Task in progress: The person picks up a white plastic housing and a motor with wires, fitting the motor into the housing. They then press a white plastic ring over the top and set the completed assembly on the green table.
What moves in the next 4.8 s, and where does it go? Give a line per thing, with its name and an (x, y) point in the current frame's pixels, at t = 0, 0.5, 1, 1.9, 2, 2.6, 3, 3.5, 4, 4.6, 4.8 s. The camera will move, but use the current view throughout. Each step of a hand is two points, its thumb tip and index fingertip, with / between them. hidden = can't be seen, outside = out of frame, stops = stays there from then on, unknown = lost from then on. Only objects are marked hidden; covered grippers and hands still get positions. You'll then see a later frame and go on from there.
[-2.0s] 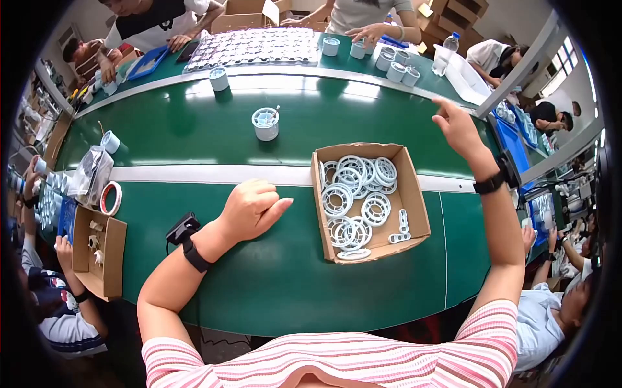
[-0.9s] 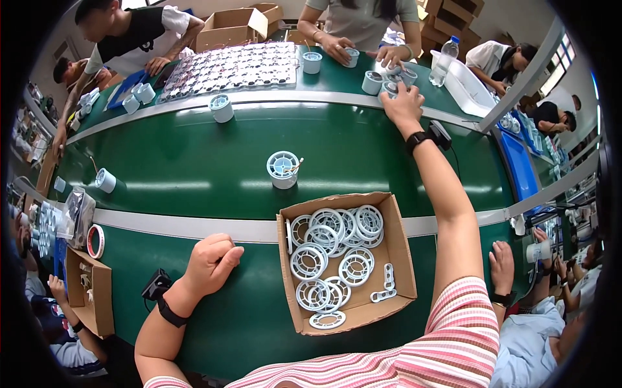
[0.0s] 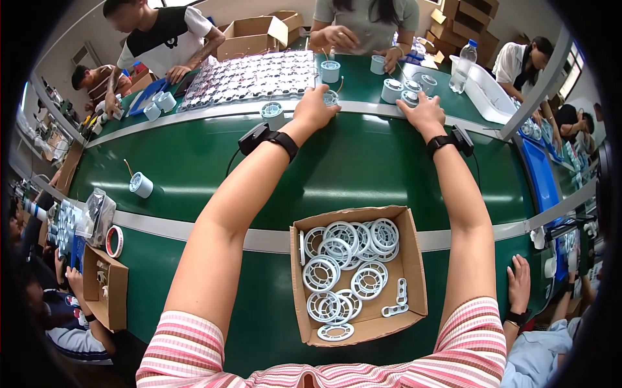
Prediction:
motor housing with metal cap and wires: hidden (439, 145) (225, 350) (255, 310) (255, 310) (316, 342) (316, 325) (308, 330) (315, 352) (327, 353) (329, 353)
motor housing with metal cap and wires: hidden (432, 127) (238, 325) (240, 294) stops
white spoked plastic ring: hidden hidden hidden hidden hidden hidden hidden (352, 335) (352, 344) (321, 359) (323, 358)
left hand: (337, 108)/(326, 88) (249, 211)/(247, 201) (188, 209)/(192, 211) (240, 308)/(245, 296) (245, 310)/(252, 297) (311, 345)/(335, 326) (315, 331)/(332, 305) (308, 336)/(320, 307) (313, 361)/(324, 330) (319, 365)/(337, 331) (319, 364)/(338, 332)
right hand: (399, 104)/(420, 94) (422, 134)/(439, 118) (244, 357)/(227, 325) (344, 367)/(340, 363) (355, 362)/(351, 360) (339, 281)/(351, 276) (348, 273)/(357, 269) (364, 344)/(361, 343) (351, 352)/(363, 328) (325, 367)/(326, 344) (326, 366)/(324, 344)

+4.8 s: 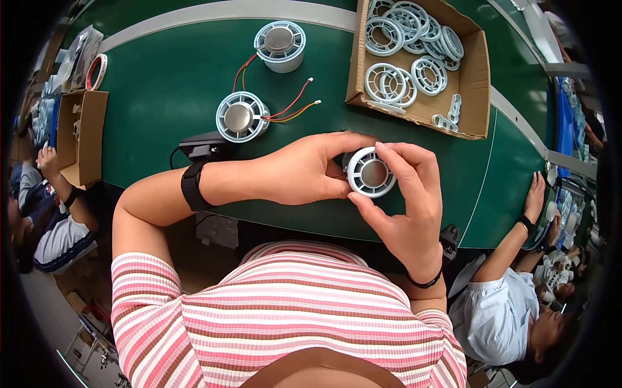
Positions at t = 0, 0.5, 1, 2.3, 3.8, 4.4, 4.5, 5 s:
motor housing with metal cap and wires: (369, 173) (370, 174) (369, 173) (467, 179) (540, 212) hidden hidden hidden
motor housing with metal cap and wires: (241, 117) (241, 117) (241, 117) (244, 109) (349, 142) (359, 171) stops
white spoked plastic ring: (372, 172) (372, 173) (370, 173) (476, 181) (543, 212) hidden hidden hidden
white spoked plastic ring: (385, 82) (385, 82) (385, 82) (385, 82) (378, 175) (360, 171) stops
left hand: (353, 189)/(379, 147) (356, 192)/(384, 151) (369, 185)/(382, 152) (275, 155)/(274, 124) (336, 167)/(362, 119) (348, 191)/(374, 149) (345, 193)/(373, 151) (348, 188)/(373, 149)
right hand: (362, 193)/(376, 148) (358, 204)/(376, 147) (357, 202)/(373, 148) (459, 182)/(477, 162) (377, 191)/(390, 157) (357, 194)/(377, 134) (356, 196)/(372, 137) (357, 197)/(371, 148)

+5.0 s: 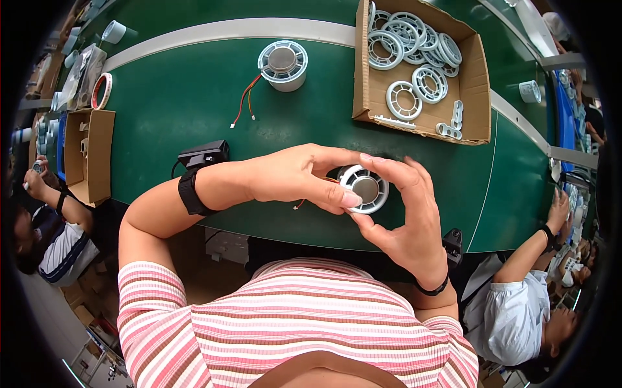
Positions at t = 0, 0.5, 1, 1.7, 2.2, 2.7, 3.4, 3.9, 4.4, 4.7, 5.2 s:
motor housing with metal cap and wires: (363, 188) (375, 192) (431, 186) (501, 176) (501, 176) hidden hidden hidden hidden hidden hidden
motor housing with metal cap and wires: (283, 65) (283, 65) (318, 103) (330, 140) (349, 165) (361, 182) (361, 189) (359, 186) (382, 189) (506, 172) (506, 172)
white spoked plastic ring: (364, 188) (378, 193) (437, 186) (506, 178) (506, 178) hidden hidden hidden hidden hidden hidden
white spoked plastic ring: (403, 101) (403, 101) (403, 101) (398, 193) (395, 178) (362, 183) (363, 189) (361, 186) (385, 189) (513, 171) (513, 171)
left hand: (352, 204)/(375, 165) (356, 202)/(370, 160) (321, 119)/(324, 74) (338, 162)/(350, 106) (346, 195)/(358, 148) (347, 204)/(371, 155) (344, 211)/(371, 166) (353, 196)/(371, 157) (346, 215)/(373, 160) (345, 203)/(366, 154) (359, 196)/(372, 182)
right hand: (362, 212)/(373, 164) (376, 205)/(385, 167) (424, 90)/(426, 81) (412, 178)/(399, 173) (388, 195)/(407, 156) (355, 208)/(379, 150) (360, 213)/(375, 164) (354, 210)/(370, 160) (379, 205)/(392, 168) (420, 250)/(427, 239) (508, 198)/(509, 191)

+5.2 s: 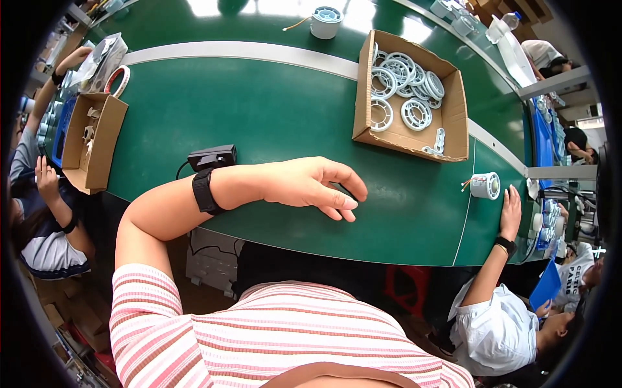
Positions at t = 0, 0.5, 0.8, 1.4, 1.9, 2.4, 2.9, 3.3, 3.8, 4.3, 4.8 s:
motor housing with metal cap and wires: hidden hidden hidden hidden hidden hidden hidden hidden (477, 53) (407, 54) (288, 133)
motor housing with metal cap and wires: hidden hidden hidden hidden hidden hidden hidden hidden (476, 46) (377, 56) (247, 136)
left hand: (357, 204)/(367, 198) (354, 202)/(362, 202) (353, 202)/(363, 201) (354, 201)/(361, 201) (350, 202)/(360, 203) (347, 208)/(357, 211) (340, 216)/(349, 219) (329, 190)/(343, 192) (325, 174)/(340, 173) (279, 60)/(288, 62) (257, 36)/(266, 37)
right hand: (488, 220)/(489, 215) (507, 197)/(510, 186) (510, 200)/(514, 190) (485, 200)/(484, 188) (477, 229)/(475, 225) (378, 325)/(374, 328) (518, 116)/(516, 115) (466, 41)/(487, 43) (473, 43)/(482, 41) (398, 88)/(392, 43) (299, 124)/(290, 104)

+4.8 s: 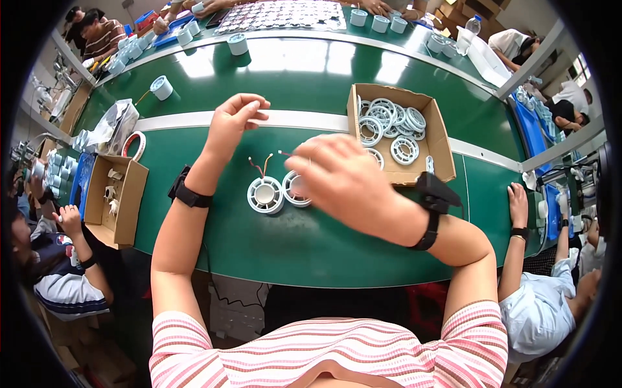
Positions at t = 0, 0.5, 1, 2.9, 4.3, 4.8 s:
motor housing with metal cap and wires: (298, 188) (326, 212) (347, 230) (362, 248) (492, 204) (492, 204)
motor housing with metal cap and wires: (265, 195) (265, 195) (265, 195) (265, 195) (352, 231) (363, 234)
white spoked plastic ring: (369, 131) (371, 131) (410, 194) (363, 247) (498, 203) (498, 203)
white spoked plastic ring: (372, 159) (372, 159) (372, 159) (372, 159) (397, 221) (393, 233)
left hand: (258, 103)/(266, 103) (299, 203)/(323, 179) (335, 248)/(356, 215) (360, 248)/(369, 231) (347, 252)/(361, 211) (350, 255)/(370, 218)
right hand: (306, 179)/(297, 164) (374, 123)/(376, 119) (413, 188)/(416, 176) (360, 266)/(366, 232) (404, 210)/(405, 198) (390, 251)/(393, 221)

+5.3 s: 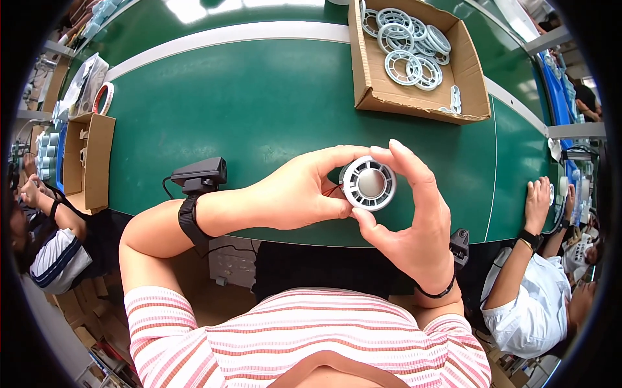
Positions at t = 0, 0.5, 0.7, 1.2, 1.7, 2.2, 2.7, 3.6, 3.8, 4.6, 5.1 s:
motor housing with metal cap and wires: (368, 182) (364, 185) (368, 187) (368, 186) (475, 161) (551, 162) hidden hidden hidden hidden hidden
white spoked plastic ring: (370, 182) (366, 186) (369, 188) (368, 186) (484, 162) (557, 163) hidden hidden hidden hidden hidden
pale blue cylindrical housing with wire: (493, 12) (493, 12) (493, 12) (493, 12) (493, 12) (493, 12) (493, 12) (314, 158) (323, 125) (324, 123) (347, 138)
left hand: (355, 207)/(376, 154) (352, 210)/(375, 160) (352, 212)/(379, 163) (360, 195)/(376, 165) (331, 115)/(341, 108) (309, 85)/(318, 80) (364, 153)/(344, 48) (305, 75)/(304, 69) (294, 123)/(278, 121) (298, 158)/(311, 105) (319, 156)/(340, 107)
right hand: (364, 208)/(390, 144) (357, 212)/(382, 157) (357, 217)/(384, 168) (351, 208)/(370, 161) (467, 171)/(492, 141) (464, 106)/(478, 81) (466, 44)/(473, 18) (313, 184)/(305, 131) (313, 153)/(313, 101) (333, 181)/(310, 158) (386, 130)/(394, 123)

